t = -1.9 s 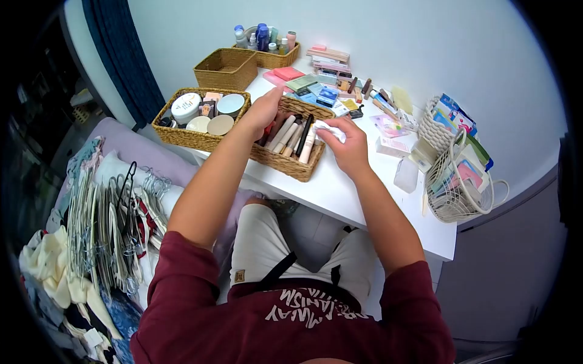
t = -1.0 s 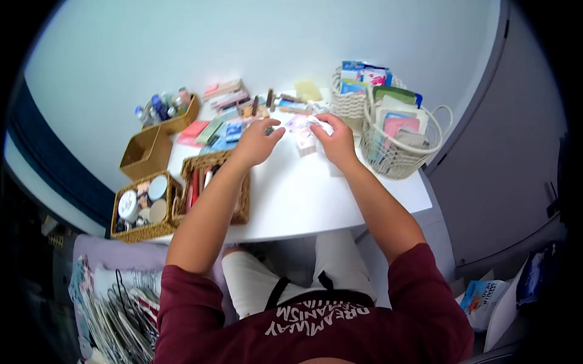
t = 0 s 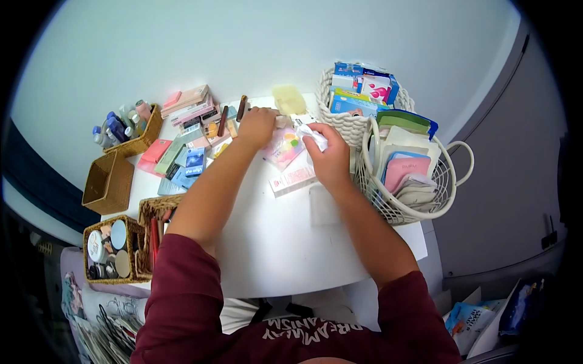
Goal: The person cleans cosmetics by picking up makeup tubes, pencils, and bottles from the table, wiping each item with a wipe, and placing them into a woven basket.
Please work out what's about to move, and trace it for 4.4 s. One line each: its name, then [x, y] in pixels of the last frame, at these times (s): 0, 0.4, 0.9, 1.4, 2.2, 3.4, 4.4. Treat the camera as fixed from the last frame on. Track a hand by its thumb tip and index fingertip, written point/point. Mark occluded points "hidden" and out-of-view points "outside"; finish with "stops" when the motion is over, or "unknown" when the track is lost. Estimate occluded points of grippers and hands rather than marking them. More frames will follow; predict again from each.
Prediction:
white wipe: [314, 137] [312, 168] [307, 188] [293, 201] [319, 179] [291, 206] [312, 186]
slim beige concealer tube: [274, 134] [275, 142] [288, 198] [285, 182] [297, 184] [266, 173] [296, 191]
left hand: [271, 125]/[272, 121] [271, 145]/[284, 144] [279, 186]/[297, 187] [275, 185]/[292, 187] [287, 191]/[301, 194] [262, 177]/[276, 175] [290, 188]/[304, 195]
right hand: [306, 140]/[310, 130] [303, 170]/[307, 158] [300, 190]/[300, 182] [291, 202]/[287, 196] [312, 177]/[313, 167] [291, 207]/[285, 201] [308, 188]/[304, 178]

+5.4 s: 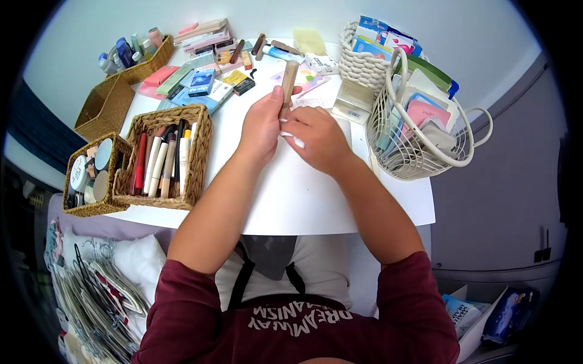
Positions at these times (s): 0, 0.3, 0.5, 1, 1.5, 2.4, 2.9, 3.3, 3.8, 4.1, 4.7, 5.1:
white wipe: [293, 138] [349, 96] [348, 96] [330, 106] [311, 120] [228, 145] [193, 162] [288, 81] [327, 22] [319, 29] [331, 61] [336, 99]
slim beige concealer tube: [288, 86] [305, 89] [315, 95] [297, 94] [278, 92] [167, 127] [172, 169] stops
dusty pink squeeze tube: [284, 46] [284, 46] [284, 46] [284, 46] [284, 46] [284, 46] [284, 46] [284, 46] [284, 46] [283, 48] [279, 52] [287, 116]
left hand: [274, 86]/[299, 91] [297, 95]/[301, 96] [309, 106]/[308, 99] [304, 115]/[304, 99] [271, 84]/[287, 89] [172, 134]/[173, 119] [165, 158]/[163, 140] [234, 110]/[231, 87] [276, 50]/[277, 32] [279, 52]/[285, 50] [277, 30]/[267, 39] [289, 87]/[297, 93]
right hand: [289, 136]/[281, 125] [335, 94]/[341, 81] [335, 93]/[336, 84] [318, 108]/[322, 96] [305, 125]/[304, 111] [219, 151]/[219, 138] [185, 169]/[187, 156] [279, 79]/[287, 68] [321, 21]/[325, 15] [314, 27]/[319, 23] [323, 63]/[328, 56] [326, 100]/[331, 89]

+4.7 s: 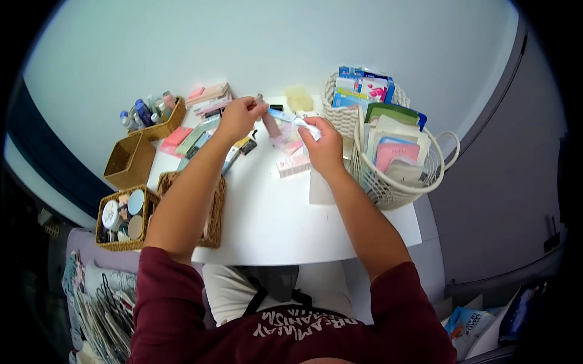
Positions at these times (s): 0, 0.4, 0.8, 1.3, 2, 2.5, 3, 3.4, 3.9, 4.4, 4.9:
white wipe: [308, 127] [313, 158] [305, 163] [286, 180] [290, 181] [306, 164] [288, 193] [306, 165] [287, 190] [308, 164] [300, 171]
dusty pink squeeze tube: [270, 123] [280, 173] [293, 185] [280, 167] [271, 162] [294, 182] [275, 163] [293, 184] [264, 170] [291, 190] [284, 181]
left hand: [265, 106]/[260, 112] [279, 151]/[287, 154] [293, 162]/[303, 168] [264, 155]/[283, 150] [261, 154]/[275, 149] [288, 163]/[301, 168] [270, 156]/[282, 152] [294, 168]/[305, 167] [256, 152]/[266, 145] [293, 166]/[303, 178] [281, 156]/[293, 165]
right hand: [301, 131]/[305, 123] [306, 159]/[309, 150] [303, 164]/[302, 155] [284, 185]/[280, 176] [287, 184]/[284, 176] [301, 167]/[301, 157] [284, 192]/[278, 185] [303, 168]/[301, 157] [287, 195]/[281, 188] [300, 166]/[302, 157] [293, 177]/[294, 168]

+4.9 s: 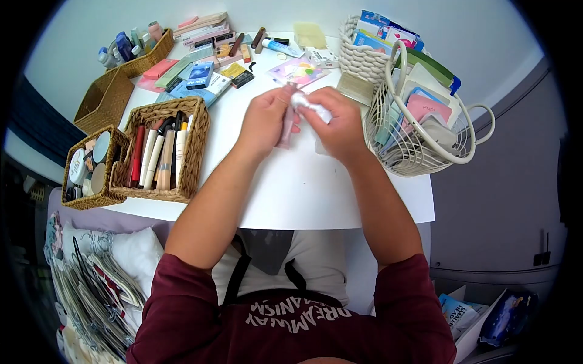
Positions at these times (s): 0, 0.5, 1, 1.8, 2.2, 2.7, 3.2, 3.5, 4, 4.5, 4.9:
white wipe: [312, 106] [308, 111] [308, 110] [341, 95] [326, 99] [344, 92] [318, 107] [305, 112] [290, 111] [153, 157] [204, 141]
dusty pink squeeze tube: [288, 118] [286, 114] [281, 90] [311, 91] [307, 108] [311, 98] [273, 80] [279, 79] [261, 84] [136, 152] hidden
left hand: [289, 83]/[302, 99] [276, 78]/[288, 89] [261, 74]/[266, 78] [299, 105]/[295, 91] [304, 104]/[312, 103] [312, 110]/[321, 107] [269, 79]/[279, 79] [270, 78]/[283, 79] [267, 99]/[266, 91] [135, 151]/[135, 148] [154, 140]/[151, 135]
right hand: [302, 113]/[304, 102] [302, 117]/[301, 106] [308, 113]/[304, 102] [332, 95]/[334, 83] [320, 100]/[321, 88] [336, 90]/[338, 79] [312, 108]/[311, 96] [304, 116]/[302, 107] [281, 110]/[279, 100] [148, 161]/[146, 151] [193, 143]/[197, 131]

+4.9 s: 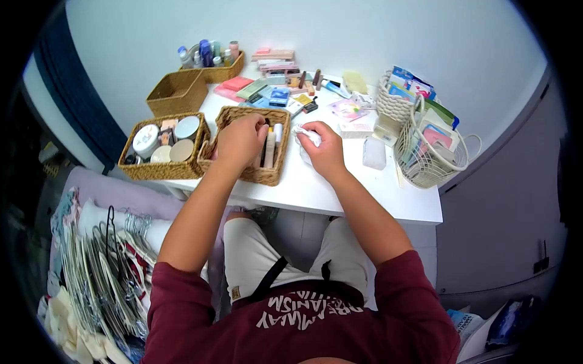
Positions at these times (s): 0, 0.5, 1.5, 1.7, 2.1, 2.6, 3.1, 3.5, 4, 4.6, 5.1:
white wipe: [308, 136] [355, 83] [362, 83] [374, 104] [382, 123] [357, 130] [381, 121] [355, 135] [376, 123] [374, 125] [363, 135]
beige foundation bottle with gold cap: [311, 89] [311, 89] [331, 78] [342, 85] [356, 122] [350, 119] [362, 129] [344, 117] [361, 126] [351, 120] [352, 117]
left hand: [266, 128]/[261, 125] [312, 78]/[307, 78] [328, 83]/[322, 83] [350, 94]/[345, 88] [352, 113]/[363, 117] [345, 113]/[356, 113] [359, 121]/[366, 126] [340, 110]/[349, 110] [356, 117]/[365, 123] [351, 114]/[356, 120] [351, 114]/[357, 118]
right hand: [300, 136]/[304, 130] [350, 82]/[352, 78] [358, 83]/[360, 80] [368, 103]/[371, 99] [378, 123]/[380, 114] [357, 136]/[355, 125] [376, 121]/[380, 114] [353, 139]/[351, 130] [371, 124]/[373, 117] [369, 126]/[371, 119] [359, 135]/[358, 128]

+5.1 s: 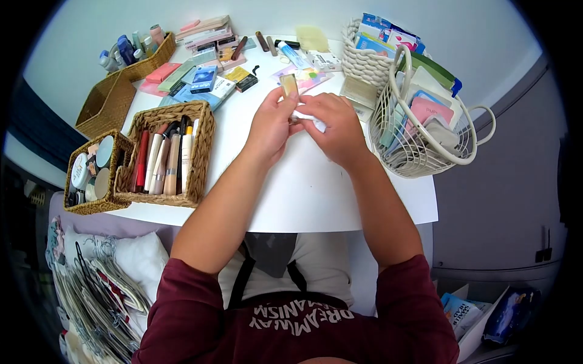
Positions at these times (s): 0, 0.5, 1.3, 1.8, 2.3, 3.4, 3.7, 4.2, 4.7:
white wipe: [310, 119] [335, 98] [344, 100] [338, 101] [328, 101] [156, 152] [195, 124] [282, 11] [279, 32]
beige foundation bottle with gold cap: [291, 94] [313, 107] [308, 92] [310, 99] [305, 99] [155, 158] [131, 172] stops
left hand: [289, 89]/[303, 92] [311, 99]/[318, 108] [310, 109]/[302, 93] [309, 107]/[305, 86] [310, 104]/[299, 98] [132, 170]/[123, 156] [169, 138]/[160, 128] [235, 41]/[226, 39] [239, 59]/[235, 52]
right hand: [304, 120]/[301, 109] [324, 101]/[328, 88] [330, 98]/[336, 88] [325, 101]/[332, 91] [318, 100]/[323, 92] [145, 160]/[152, 145] [180, 132]/[191, 115] [271, 12]/[278, 7] [272, 33]/[276, 28]

